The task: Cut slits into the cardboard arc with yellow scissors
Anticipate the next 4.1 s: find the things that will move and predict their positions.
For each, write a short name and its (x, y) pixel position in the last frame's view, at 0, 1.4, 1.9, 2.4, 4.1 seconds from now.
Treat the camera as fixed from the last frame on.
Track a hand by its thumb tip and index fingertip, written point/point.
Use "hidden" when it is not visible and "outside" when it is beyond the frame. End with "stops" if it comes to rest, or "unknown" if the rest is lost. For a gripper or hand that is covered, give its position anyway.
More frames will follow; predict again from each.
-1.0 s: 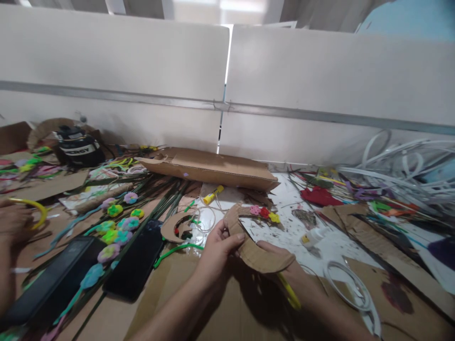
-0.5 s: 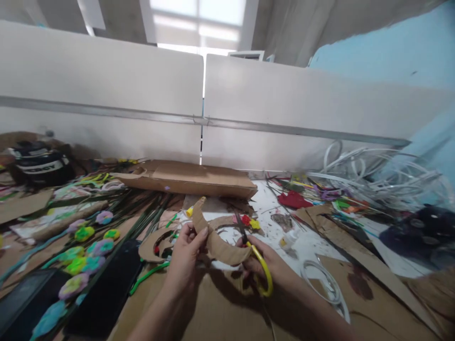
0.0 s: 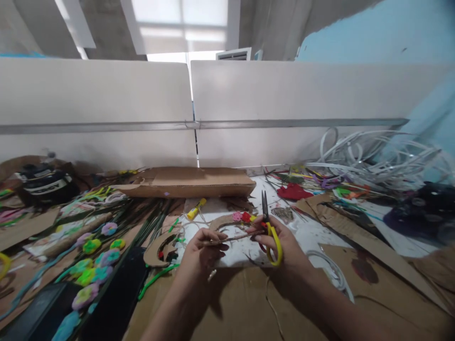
plain cardboard arc: (229, 239) (229, 246) (228, 248) (228, 250) (229, 256)
yellow-handled scissors: (272, 232) (261, 255) (263, 269) (263, 269) (261, 279)
left hand: (225, 249)/(217, 242) (220, 237)/(213, 236) (223, 239)/(214, 237) (225, 238)/(219, 230) (227, 244)/(223, 230)
right hand: (253, 238)/(257, 224) (237, 257)/(231, 244) (238, 278)/(228, 255) (233, 263)/(229, 265) (230, 272)/(230, 273)

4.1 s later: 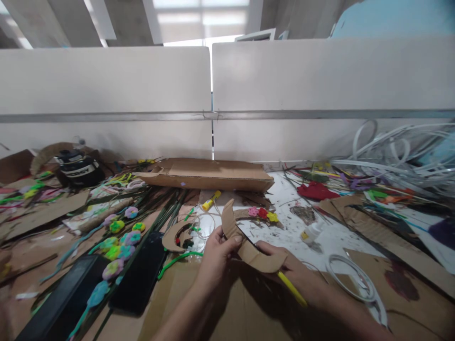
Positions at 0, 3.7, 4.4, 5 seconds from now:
plain cardboard arc: (246, 249) (259, 258) stops
yellow-handled scissors: (282, 277) (292, 290) stops
left hand: (245, 237)/(240, 223) (250, 239)/(243, 235) (244, 233)/(243, 230) (248, 237)/(245, 238)
right hand: (249, 265)/(248, 266) (252, 264)/(253, 267) (252, 264)/(261, 272) unknown

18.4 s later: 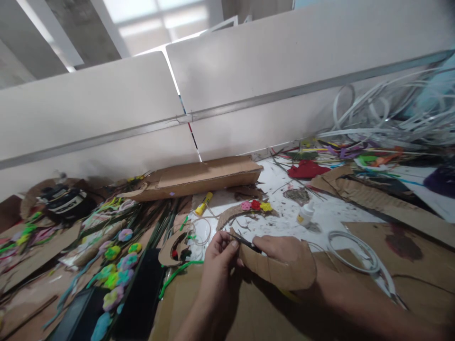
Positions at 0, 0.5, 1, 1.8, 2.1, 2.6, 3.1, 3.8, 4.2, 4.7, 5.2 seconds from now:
plain cardboard arc: (272, 269) (271, 269) (268, 254) (248, 311) (246, 287) (231, 280) (237, 237) (234, 223) (235, 213) (225, 214) (224, 214)
yellow-handled scissors: hidden (247, 244) (279, 273) (273, 241) (279, 229) (279, 234) (286, 221) (282, 217) (280, 212) (277, 224) (273, 239)
left hand: (240, 241)/(233, 243) (238, 239)/(232, 243) (237, 237)/(233, 240) (256, 249)/(248, 232) (258, 262)/(256, 247) (261, 260)/(260, 242) (230, 259)/(232, 257) (221, 224)/(221, 220) (219, 217)/(221, 225) (243, 212)/(244, 215) (240, 219)/(235, 223)

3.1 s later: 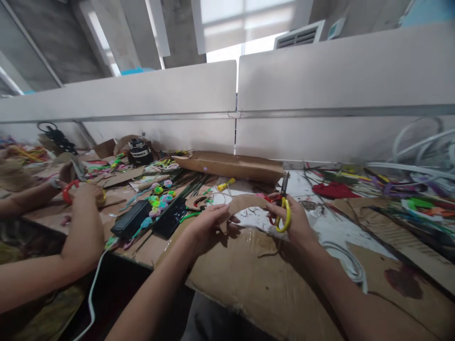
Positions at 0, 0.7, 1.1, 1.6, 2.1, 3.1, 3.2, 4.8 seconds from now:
plain cardboard arc: (243, 201) (244, 192) (247, 187) (240, 187) (239, 188) hidden hidden (241, 190)
yellow-handled scissors: (284, 206) (283, 201) (283, 198) (277, 207) (268, 211) (267, 218) (267, 219) (270, 217)
left hand: (234, 208)/(235, 212) (236, 187)/(236, 187) (236, 184)/(235, 191) (254, 190)/(254, 195) (250, 194)/(245, 197) unknown
right hand: (265, 202)/(270, 198) (264, 198)/(269, 194) (264, 195)/(271, 191) (260, 202)/(264, 199) (254, 210)/(248, 206) (251, 213)/(251, 215) (250, 213)/(251, 216) (255, 207)/(254, 220)

